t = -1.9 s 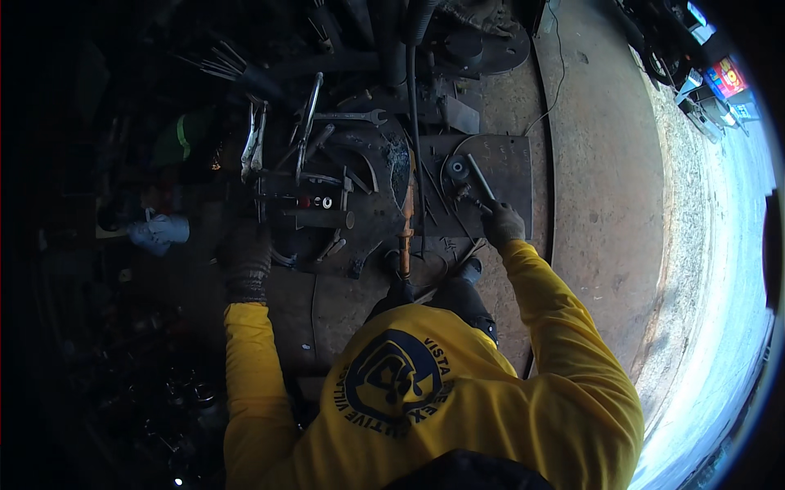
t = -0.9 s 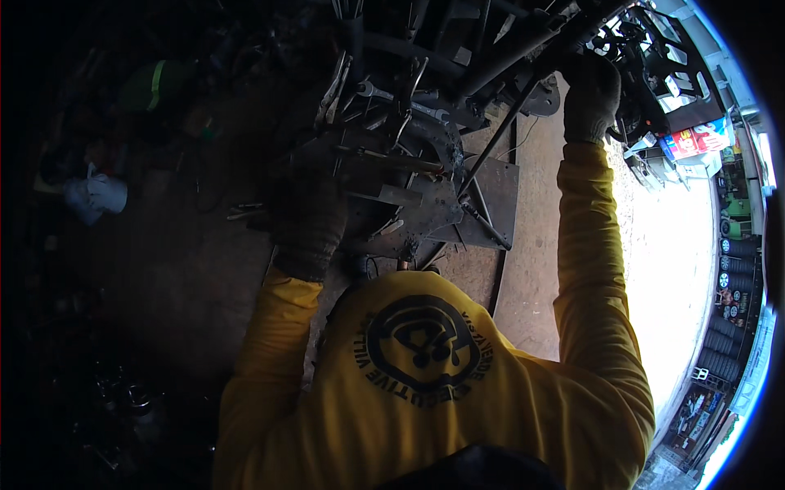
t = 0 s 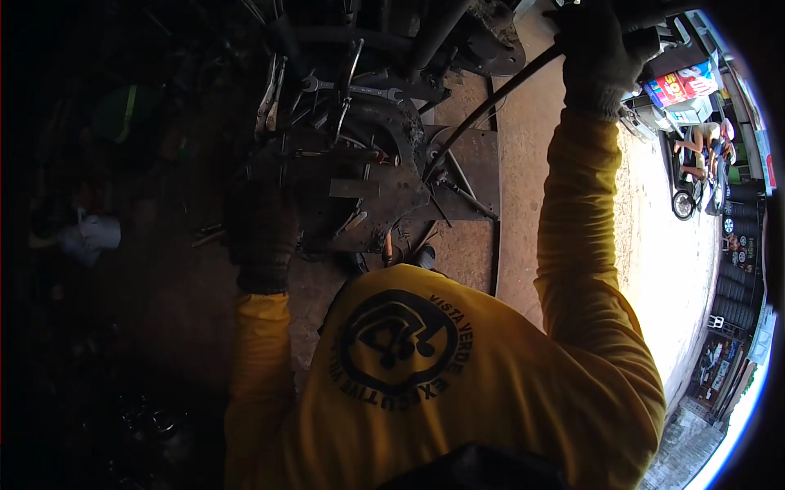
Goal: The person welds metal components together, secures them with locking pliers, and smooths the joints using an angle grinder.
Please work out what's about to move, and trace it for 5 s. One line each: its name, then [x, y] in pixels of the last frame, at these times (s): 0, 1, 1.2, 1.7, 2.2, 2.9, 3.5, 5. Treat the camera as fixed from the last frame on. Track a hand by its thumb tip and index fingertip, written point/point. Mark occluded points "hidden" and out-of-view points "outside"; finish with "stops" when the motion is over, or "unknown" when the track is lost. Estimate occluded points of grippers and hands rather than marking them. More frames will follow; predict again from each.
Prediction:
black welding electrode holder: [626, 15] [455, 167] [465, 159] [467, 155] [470, 151] [478, 151] [466, 159] [406, 179]
left hand: [285, 190]/[268, 175] [283, 186]/[266, 182] [274, 192]/[264, 187] [286, 187]/[270, 190] [290, 186]/[270, 186] [286, 186]/[270, 172] [288, 185]/[271, 155] [303, 198]/[278, 177]
right hand: [575, 13]/outside [467, 186]/[464, 189] [471, 180]/[466, 184] [470, 169]/[465, 177] [475, 171]/[469, 170] [474, 176]/[469, 172] [469, 177]/[462, 182] [382, 220]/[399, 193]

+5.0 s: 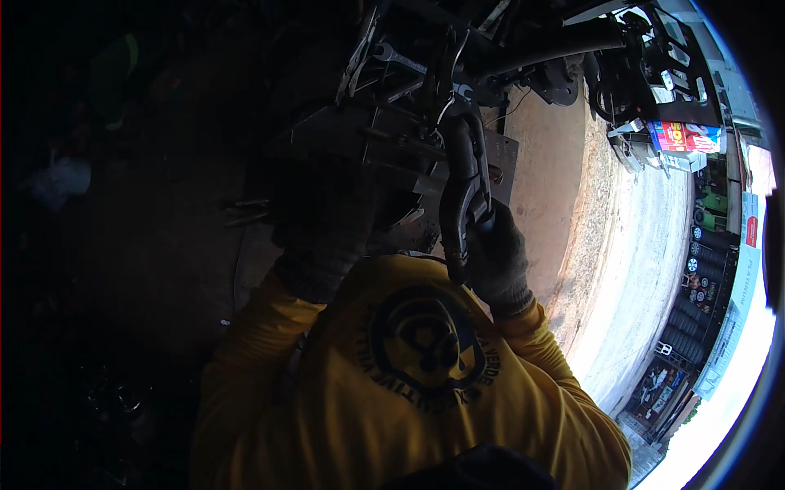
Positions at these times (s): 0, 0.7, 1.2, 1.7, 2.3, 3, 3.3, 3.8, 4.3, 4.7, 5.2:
black welding electrode holder: [465, 184] [456, 187] [456, 187] [463, 186] [452, 184] [456, 187] [458, 186] [451, 184] stops
left hand: [369, 184]/[343, 152] [365, 186]/[346, 162] [367, 188]/[352, 176] [374, 186]/[352, 151] [360, 191]/[359, 149] [359, 185]/[352, 166] [368, 187]/[349, 156] [366, 188]/[343, 161] [361, 186]/[345, 162] [361, 195]/[348, 167] [370, 185]/[346, 155]
right hand: [457, 228]/[473, 202] [452, 222]/[467, 195] [450, 218]/[466, 195] [463, 225]/[472, 196] [444, 221]/[466, 190] [448, 224]/[449, 201] [450, 225]/[468, 197] [444, 221]/[461, 195] [444, 218]/[459, 191] [444, 213]/[458, 191] [446, 220]/[461, 192]

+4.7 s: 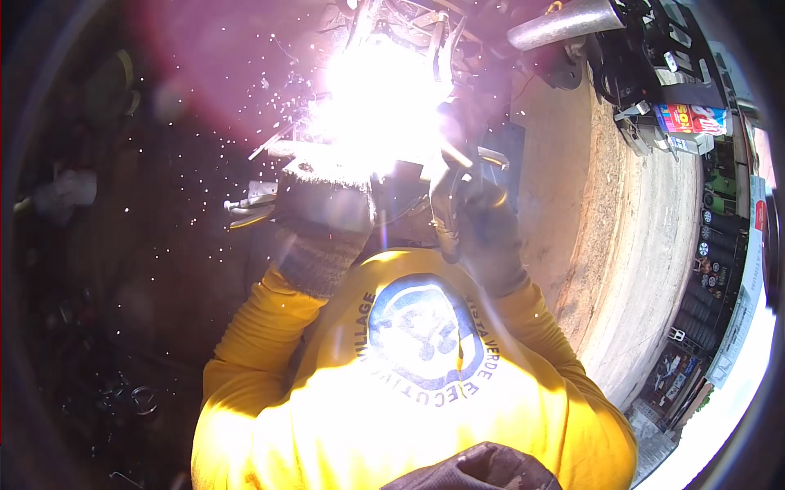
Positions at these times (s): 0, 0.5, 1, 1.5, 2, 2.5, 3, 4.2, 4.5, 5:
black welding electrode holder: [454, 175] [457, 173] [452, 173] [452, 173] [460, 172] [452, 176] [451, 175] [702, 145] [701, 88] [649, 40]
left hand: [367, 189]/[352, 162] [375, 179]/[349, 150] [378, 173]/[350, 144] [364, 180]/[352, 166] [372, 187]/[356, 160] [371, 173]/[346, 148] [367, 179]/[351, 160] [374, 189]/[358, 163] [420, 239]/[410, 212] [360, 292]/[354, 286]
right hand: [452, 204]/[464, 181] [453, 212]/[468, 182] [449, 210]/[468, 181] [448, 206]/[462, 181] [458, 210]/[467, 185] [449, 211]/[466, 182] [448, 208]/[462, 183] [670, 126]/[666, 113] [662, 40]/[663, 51] [586, 11]/[605, 15]

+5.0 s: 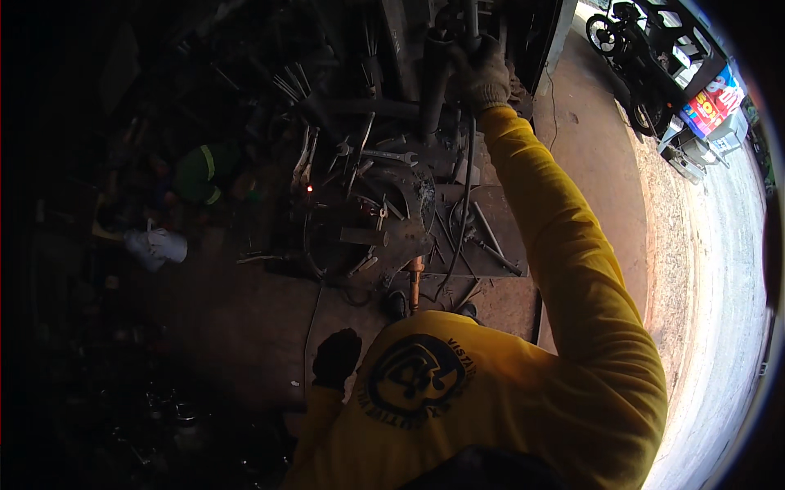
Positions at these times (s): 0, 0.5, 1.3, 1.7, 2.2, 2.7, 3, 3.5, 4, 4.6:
black welding electrode holder: [472, 31] hidden hidden hidden hidden hidden [460, 71] stops
thin curved metal rod: hidden hidden hidden hidden hidden hidden hidden [300, 204] [301, 201] [230, 251]
left hand: [356, 345]/[353, 340] [360, 401]/[358, 399] [393, 352]/[389, 347] [407, 347]/[402, 329] [367, 366]/[366, 363] [360, 363]/[358, 358] [247, 282]/[237, 274] [275, 225]/[272, 220] [261, 229]/[266, 225] [155, 290]/[154, 275]
right hand: [450, 49]/[486, 37] [506, 182]/[522, 174] [467, 335]/[474, 330] [370, 366]/[368, 348] [447, 332]/[443, 324] [503, 295]/[503, 293] [510, 289]/[504, 290] [491, 307]/[493, 308] [478, 302]/[483, 299] [443, 285]/[446, 280]

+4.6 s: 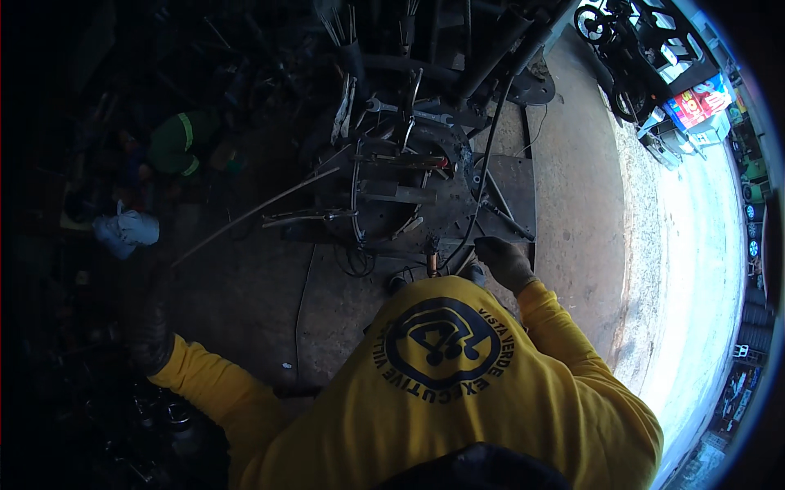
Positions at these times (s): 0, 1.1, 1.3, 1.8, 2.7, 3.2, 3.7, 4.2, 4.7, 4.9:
thin curved metal rod: [254, 211] [457, 158] [448, 154] [434, 153] [432, 152] [434, 151] [440, 149] [449, 150] stops
left hand: [154, 270]/[151, 250] [368, 206]/[348, 177] [370, 188]/[349, 166] [335, 192]/[324, 174] [343, 190]/[326, 179] [346, 194]/[332, 168] [359, 188]/[348, 166] stops
right hand: [480, 246]/[478, 243] [530, 216]/[516, 204] [513, 197]/[500, 187] [494, 182]/[484, 177] [497, 180]/[480, 169] [505, 182]/[484, 170] [503, 169]/[494, 171] [505, 170]/[495, 170] [515, 173]/[497, 165] [516, 175]/[496, 166]

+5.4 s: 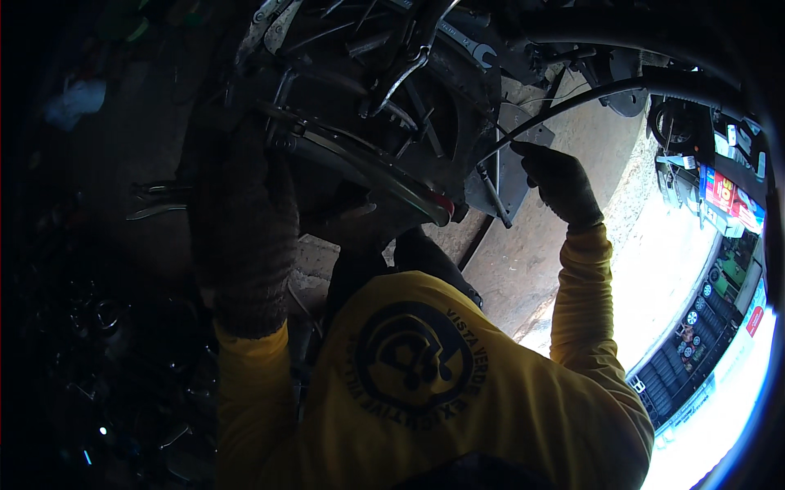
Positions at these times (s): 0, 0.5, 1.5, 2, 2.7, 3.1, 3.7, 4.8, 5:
thin curved metal rod: [461, 88] [462, 88] [456, 86] [455, 86] [440, 91] [434, 88] [437, 97] stops
left hand: [274, 150]/[266, 108] [274, 150]/[264, 108] [269, 153]/[257, 111] [272, 148]/[262, 106] [260, 140]/[251, 105] [261, 138]/[258, 100] [264, 141]/[256, 106] stops
right hand: [529, 161]/[512, 143] [529, 160]/[511, 142] [526, 166]/[508, 149] [521, 165]/[506, 149] [517, 156]/[485, 133] [462, 184]/[449, 159] [466, 194]/[434, 170] [461, 197]/[425, 165] [451, 193]/[424, 163]

